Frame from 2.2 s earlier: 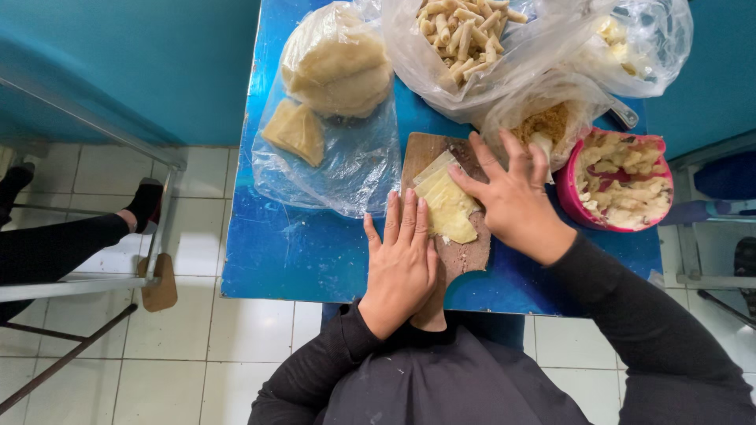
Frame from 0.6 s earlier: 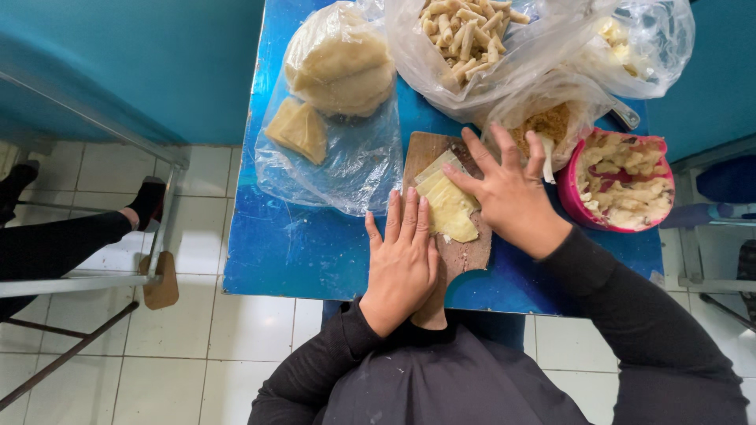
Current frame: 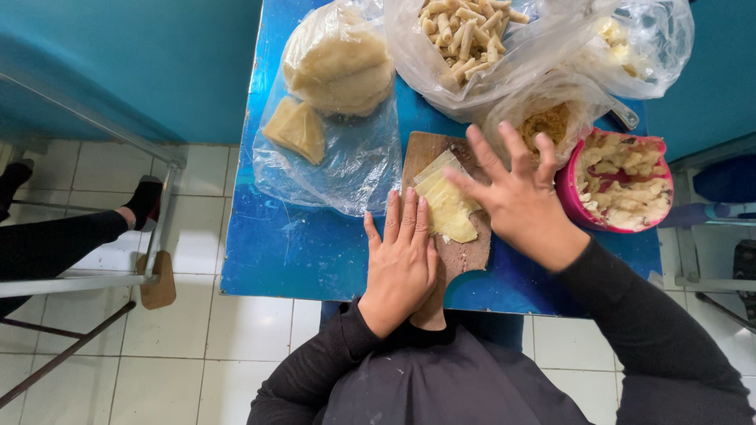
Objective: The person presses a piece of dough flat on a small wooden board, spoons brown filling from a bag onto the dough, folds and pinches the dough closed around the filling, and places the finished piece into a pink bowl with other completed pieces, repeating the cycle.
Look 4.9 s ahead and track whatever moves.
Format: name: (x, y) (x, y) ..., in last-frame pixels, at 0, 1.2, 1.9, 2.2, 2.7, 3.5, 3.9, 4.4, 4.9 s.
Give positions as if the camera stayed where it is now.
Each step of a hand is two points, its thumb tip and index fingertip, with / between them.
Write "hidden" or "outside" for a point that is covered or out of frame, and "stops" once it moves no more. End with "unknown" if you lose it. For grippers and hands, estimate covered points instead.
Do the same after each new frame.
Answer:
white plastic spoon: (545, 152) (545, 152) (545, 152) (545, 152) (545, 152) (545, 152) (545, 152) (545, 152) (560, 128)
left hand: (432, 244)/(420, 198) (430, 244)/(419, 199) (431, 244)/(419, 198) (433, 247)/(420, 201) (432, 245)/(420, 200) (435, 251)/(425, 204) (447, 355)/(441, 257) (452, 324)/(438, 239) (431, 231)/(415, 210)
right hand: (485, 192)/(451, 172) (467, 200)/(438, 177) (494, 173)/(470, 155) (455, 268)/(442, 229) (479, 206)/(479, 201) (500, 247)/(465, 218) (493, 239)/(460, 217) (542, 202)/(544, 168) (573, 120)/(569, 120)

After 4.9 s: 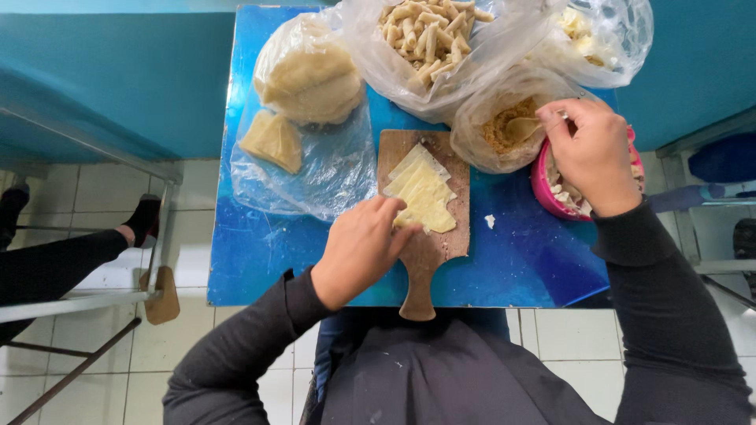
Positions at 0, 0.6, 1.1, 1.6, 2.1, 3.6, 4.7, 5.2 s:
white plastic spoon: (532, 123) (555, 129) (460, 201) (441, 215) (518, 135) stops
thin pale yellow dough wrapper: (428, 210) (428, 210) (428, 210) (429, 212) (436, 215) (436, 224) (434, 218) (432, 216)
left hand: (416, 232)/(400, 211) (414, 231)/(395, 222) (415, 229)/(405, 220) (414, 229)/(415, 204) (421, 220)/(429, 197) (422, 242)/(433, 230) (429, 228)/(430, 220) (425, 228)/(425, 214)
right hand: (548, 113)/(545, 113) (596, 115)/(581, 121) (497, 203)/(488, 203) (478, 255)/(466, 246) (522, 179)/(521, 147) (449, 234)/(451, 223) (443, 226)/(451, 225) (441, 230)/(451, 228)

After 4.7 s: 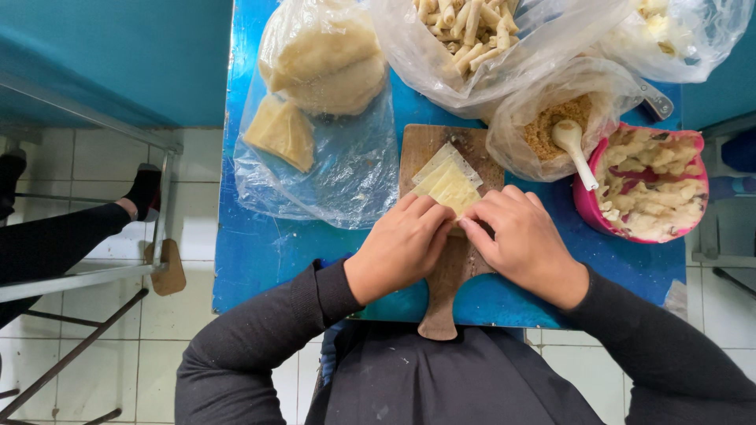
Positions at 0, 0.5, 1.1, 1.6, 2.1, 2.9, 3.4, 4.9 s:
thin pale yellow dough wrapper: (457, 224) (454, 222) (456, 220) (453, 212) (454, 211) stops
left hand: (448, 229)/(450, 220) (444, 228)/(445, 214) (445, 238)/(447, 222) (431, 222)/(441, 215) (430, 225)/(450, 216) (432, 220)/(446, 216) (437, 219)/(442, 212) (447, 263)/(458, 241)
right hand: (463, 226)/(472, 224) (460, 229)/(471, 227) (466, 231)/(463, 219) (462, 214)/(463, 211) (468, 220)/(462, 210) (463, 218)/(459, 210) (460, 203)/(463, 200) (467, 206)/(457, 198)

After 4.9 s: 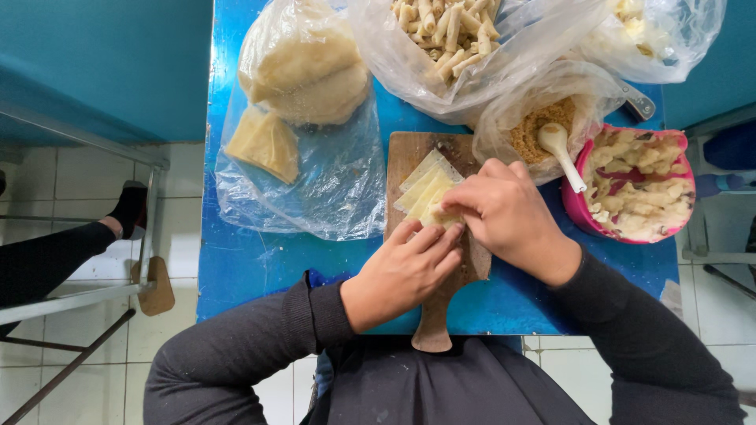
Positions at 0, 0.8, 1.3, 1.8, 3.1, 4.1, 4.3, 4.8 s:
thin pale yellow dough wrapper: (444, 213) (452, 186) (464, 184) (451, 222) (427, 190) (431, 202) (433, 205) (435, 207)
left hand: (439, 272)/(450, 249) (442, 270)/(462, 244) (439, 272)/(473, 250) (449, 233)/(455, 205) (424, 199)/(431, 170) (431, 210)/(434, 173) (430, 211)/(423, 187) (429, 213)/(429, 188)
right hand: (457, 213)/(447, 205) (458, 187)/(458, 179) (483, 175)/(463, 179) (465, 207)/(452, 208) (481, 226)/(456, 209) (586, 186)/(571, 169) (655, 209)/(615, 196) (641, 225)/(607, 218)

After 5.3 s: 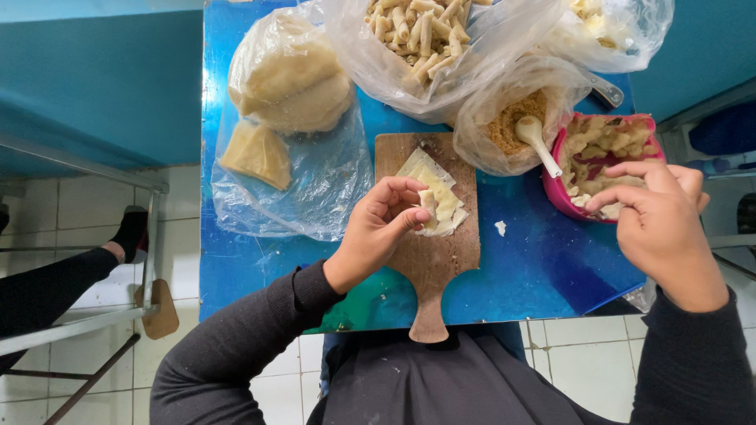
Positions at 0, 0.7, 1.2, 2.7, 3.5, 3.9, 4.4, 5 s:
thin pale yellow dough wrapper: (428, 207) (441, 221) (443, 223) (436, 64) hidden hidden hidden hidden
left hand: (423, 214)/(423, 192) (432, 233)/(434, 199) (437, 232)/(442, 195) (440, 82)/(430, 48) (401, 219)/(383, 211) (408, 221)/(391, 213) (406, 219)/(389, 205) (409, 219)/(391, 205)
right hand: (632, 210)/(593, 213) (502, 263)/(458, 233) (499, 247)/(455, 225) (462, 227)/(457, 206) (580, 232)/(601, 207) (593, 231)/(619, 218) (593, 236)/(613, 216) (586, 242)/(597, 205)

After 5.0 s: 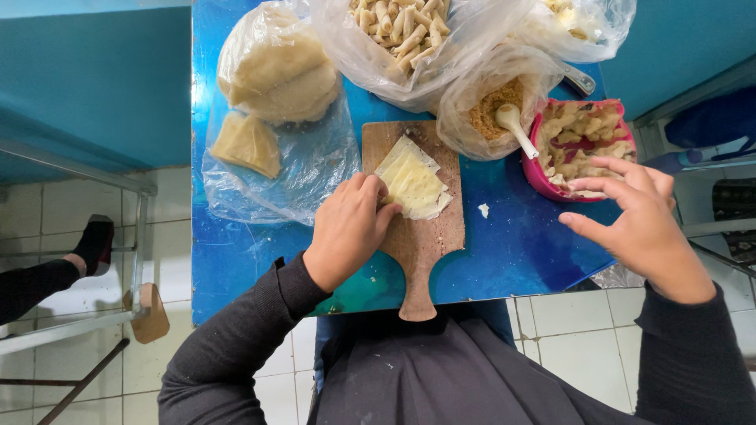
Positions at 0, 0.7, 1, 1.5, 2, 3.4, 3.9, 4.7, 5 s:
white plastic spoon: (516, 130) (516, 130) (516, 130) (516, 130) (516, 130) (516, 130) (516, 130) (525, 96) (533, 95)
left hand: (398, 209)/(380, 196) (398, 211)/(382, 201) (398, 211)/(389, 202) (402, 210)/(398, 204) (407, 207)/(398, 194) (401, 208)/(401, 194) stops
right hand: (567, 227)/(577, 191) (577, 230)/(590, 211) (583, 224)/(605, 199) (583, 226)/(607, 209) (465, 210)/(430, 181) (472, 217)/(434, 189) (536, 173)/(537, 139) (540, 82)/(542, 86) (561, 80)/(558, 87)

